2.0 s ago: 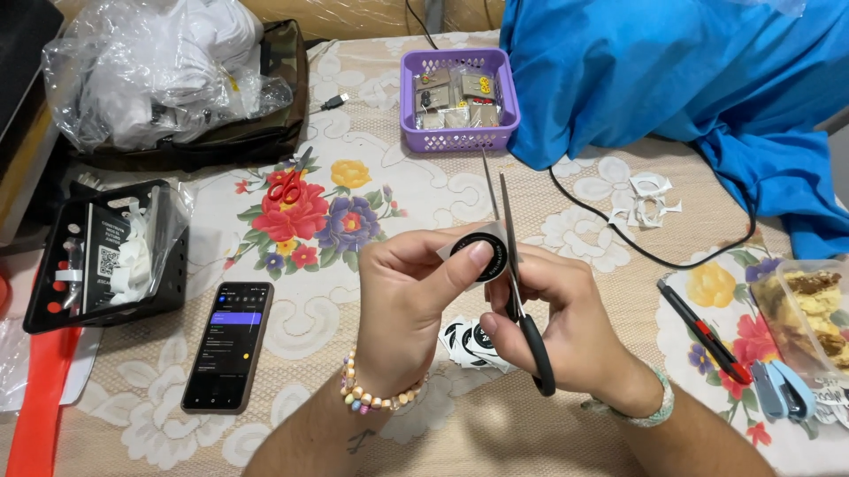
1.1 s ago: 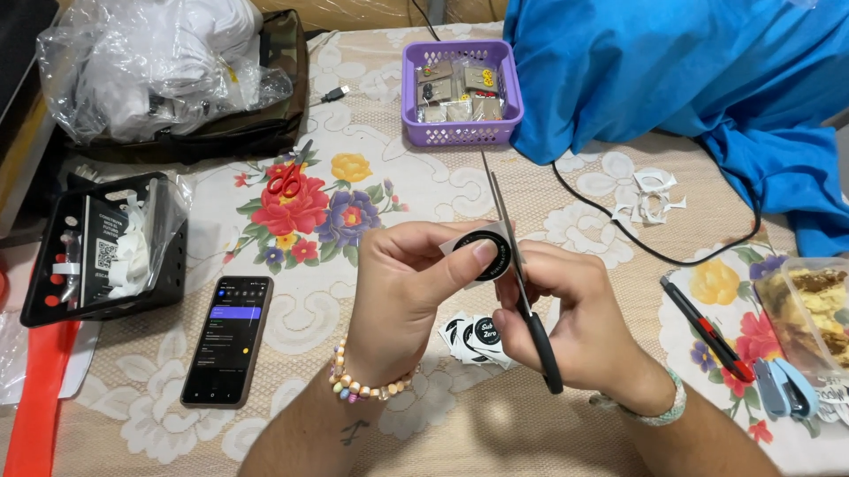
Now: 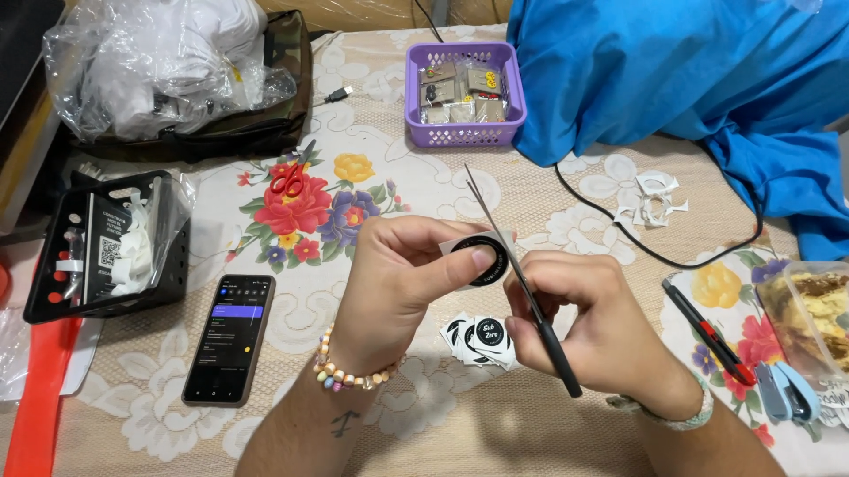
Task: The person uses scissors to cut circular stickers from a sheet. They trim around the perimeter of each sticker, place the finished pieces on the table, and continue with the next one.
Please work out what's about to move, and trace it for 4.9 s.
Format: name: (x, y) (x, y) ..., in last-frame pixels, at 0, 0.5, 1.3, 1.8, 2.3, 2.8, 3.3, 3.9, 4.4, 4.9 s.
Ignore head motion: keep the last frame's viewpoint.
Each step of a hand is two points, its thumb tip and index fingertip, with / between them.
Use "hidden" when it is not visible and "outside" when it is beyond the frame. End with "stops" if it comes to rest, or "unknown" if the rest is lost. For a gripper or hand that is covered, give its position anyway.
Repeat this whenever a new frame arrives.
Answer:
black-handled scissors: (528, 291) (531, 280) (528, 285) (525, 290) (526, 292) (535, 296) (535, 299) (537, 306) (535, 281) (527, 292)
round black sticker: (478, 260) (487, 244) (487, 257) (480, 261) (477, 261) (478, 267) (485, 273) (483, 281) (490, 248) (487, 255)
left hand: (491, 257)/(490, 252) (501, 248)/(506, 228) (499, 255)/(499, 248) (493, 258)/(499, 250) (492, 262)/(494, 253) (494, 266)/(496, 260) (500, 276)/(500, 265) (505, 285)/(499, 282) (506, 256)/(509, 240) (501, 253)/(503, 243)
right hand: (511, 319)/(526, 325) (501, 308)/(520, 315) (500, 311)/(514, 318) (502, 317)/(518, 325) (507, 319)/(517, 324) (518, 329)/(535, 335) (514, 328)/(532, 334) (527, 341)/(549, 345) (513, 315)/(527, 322) (495, 313)/(512, 319)

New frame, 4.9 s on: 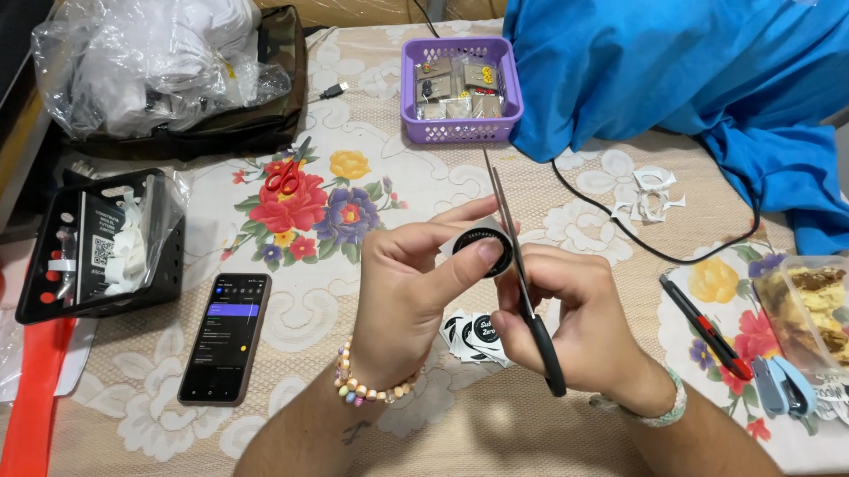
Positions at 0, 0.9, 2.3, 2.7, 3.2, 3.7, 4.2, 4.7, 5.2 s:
black-handled scissors: (524, 289) (531, 284) (520, 280) (527, 281) (529, 278) (534, 283) (540, 289) (532, 278) (539, 281)
round black sticker: (483, 252) (482, 255) (474, 236) (487, 247) (486, 248) (484, 251) (485, 256) (482, 240) (497, 254)
right hand: (492, 310)/(510, 316) (511, 316)/(527, 322) (496, 307)/(505, 310) (496, 306)/(512, 312) (505, 307)/(515, 313) (516, 316)/(527, 321) (527, 322)/(537, 332) (506, 312)/(520, 316) (512, 307)/(529, 315)

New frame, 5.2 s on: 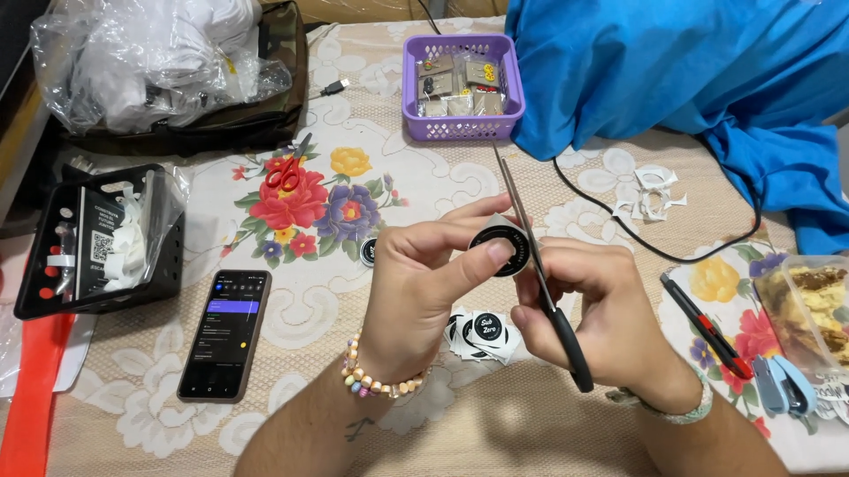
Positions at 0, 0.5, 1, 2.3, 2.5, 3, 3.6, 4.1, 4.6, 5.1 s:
black-handled scissors: (543, 278) (545, 280) (547, 284) (542, 284) (542, 283) (541, 283) (541, 283) (547, 286) (558, 289) (526, 278)
round black sticker: (500, 250) (497, 254) (497, 256) (495, 252) (495, 252) (495, 252) (495, 251) (495, 256) (501, 258) (483, 243)
left hand: (508, 252)/(510, 240) (508, 253)/(510, 247) (508, 254)/(510, 248) (504, 250)/(505, 241) (505, 251)/(505, 243) (503, 250)/(503, 241) (503, 248)/(504, 241) (506, 255)/(508, 248) (512, 259)/(518, 245) (502, 243)/(505, 221)
right hand: (515, 304)/(532, 313) (524, 310)/(538, 317) (527, 319)/(544, 324) (516, 315)/(535, 320) (520, 313)/(535, 320) (515, 316)/(535, 321) (516, 315)/(536, 322) (526, 316)/(546, 327) (535, 321)/(568, 333) (495, 306)/(513, 311)

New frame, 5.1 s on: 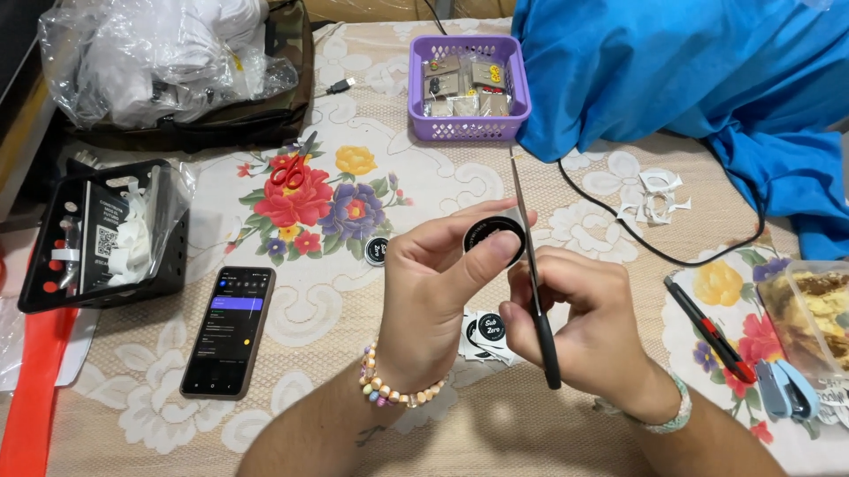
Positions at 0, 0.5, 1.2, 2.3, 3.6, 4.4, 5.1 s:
black-handled scissors: (535, 278) (530, 278) (537, 283) (543, 283) (552, 288) (544, 286) (544, 286)
left hand: (513, 242)/(516, 221) (508, 239)/(511, 223) (518, 247)/(521, 246) stops
right hand: (503, 306)/(522, 311) (502, 305)/(518, 314) (505, 306)/(523, 312) (518, 314)/(536, 320) (526, 324)/(547, 331) (512, 310)/(533, 318) (519, 317)/(537, 320)

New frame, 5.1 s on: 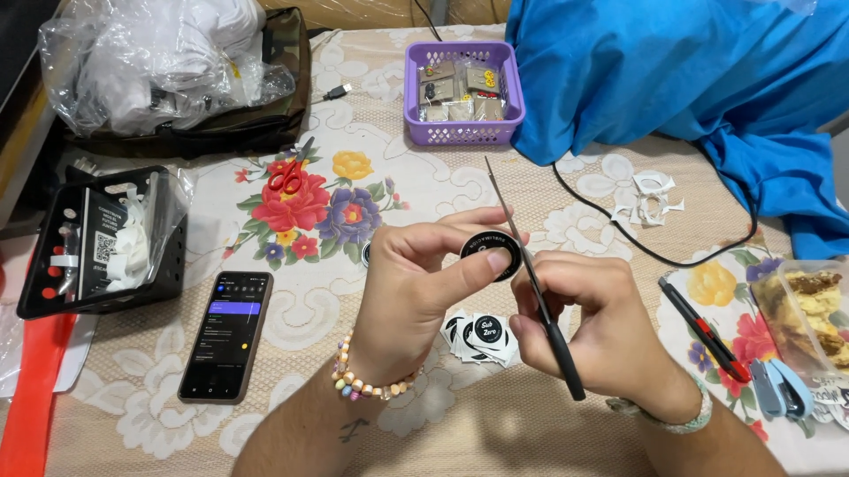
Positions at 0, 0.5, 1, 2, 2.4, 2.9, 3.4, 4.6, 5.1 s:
black-handled scissors: (536, 286) (540, 287) (528, 268) (742, 121) (737, 130) (643, 165) (499, 226) (474, 221) (474, 221)
round black sticker: (490, 256) (487, 254) (476, 228) (405, 168) (391, 167) (460, 210) (431, 181) (459, 227) (466, 211)
small clear bag of round stickers: (366, 254) (366, 254) (366, 254) (366, 254) (366, 254) (366, 254) (366, 254) (401, 253) (398, 231)
white sticker backing offcut: hidden hidden hidden hidden (745, 105) (554, 219) stops
left hand: (508, 258)/(508, 250) (505, 257)/(502, 252) (495, 230)/(486, 235) (409, 170)/(413, 162) (394, 170)/(400, 157) (469, 209)/(478, 202) (432, 188)/(438, 177) (400, 240)/(404, 231) (414, 208)/(414, 201)
right hand: (512, 317)/(529, 321) (521, 319)/(536, 326) (509, 297)/(523, 304) (694, 125)/(683, 115) (730, 105)/(715, 96) (593, 204)/(567, 170) (502, 254)/(512, 221) (467, 231)/(469, 220) (474, 216)/(478, 208)

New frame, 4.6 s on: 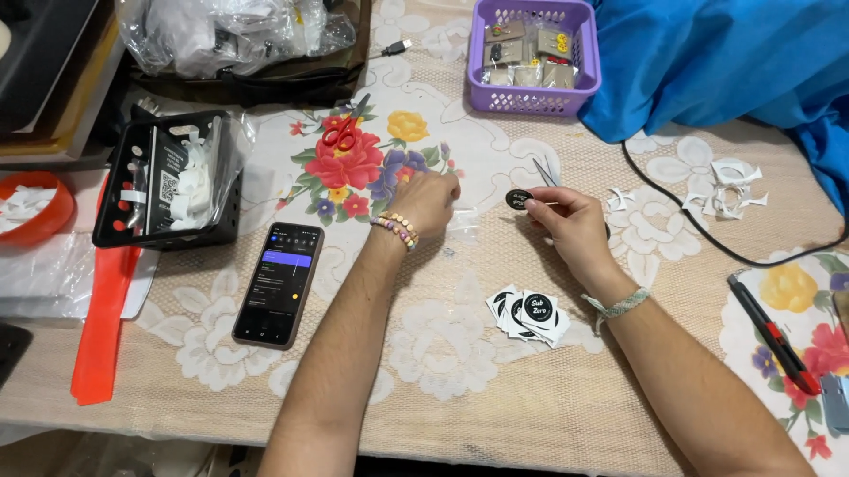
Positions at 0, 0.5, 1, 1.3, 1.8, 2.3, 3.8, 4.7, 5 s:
round black sticker: (519, 199) (531, 182) (543, 174) (538, 181) (533, 189) (520, 204) (505, 204) (502, 206) (497, 213)
small clear bag of round stickers: (459, 220) (473, 193) (502, 199) (502, 201) (506, 204) (518, 212) (517, 207) (518, 203) (516, 212)
left hand: (450, 208)/(454, 199) (474, 174)/(475, 167) (501, 192)/(498, 178) (502, 197)/(501, 182) (505, 200)/(505, 186) (516, 209)/(520, 183) (509, 218)/(507, 195) (508, 205)/(509, 186) (501, 197)/(505, 191)
right hand: (527, 204)/(530, 192) (539, 188)/(545, 180) (550, 181)/(559, 173) (550, 186)/(557, 180) (541, 192)/(546, 185) (524, 207)/(524, 196) (515, 215)/(519, 203) (511, 218)/(508, 189) (510, 218)/(501, 200)

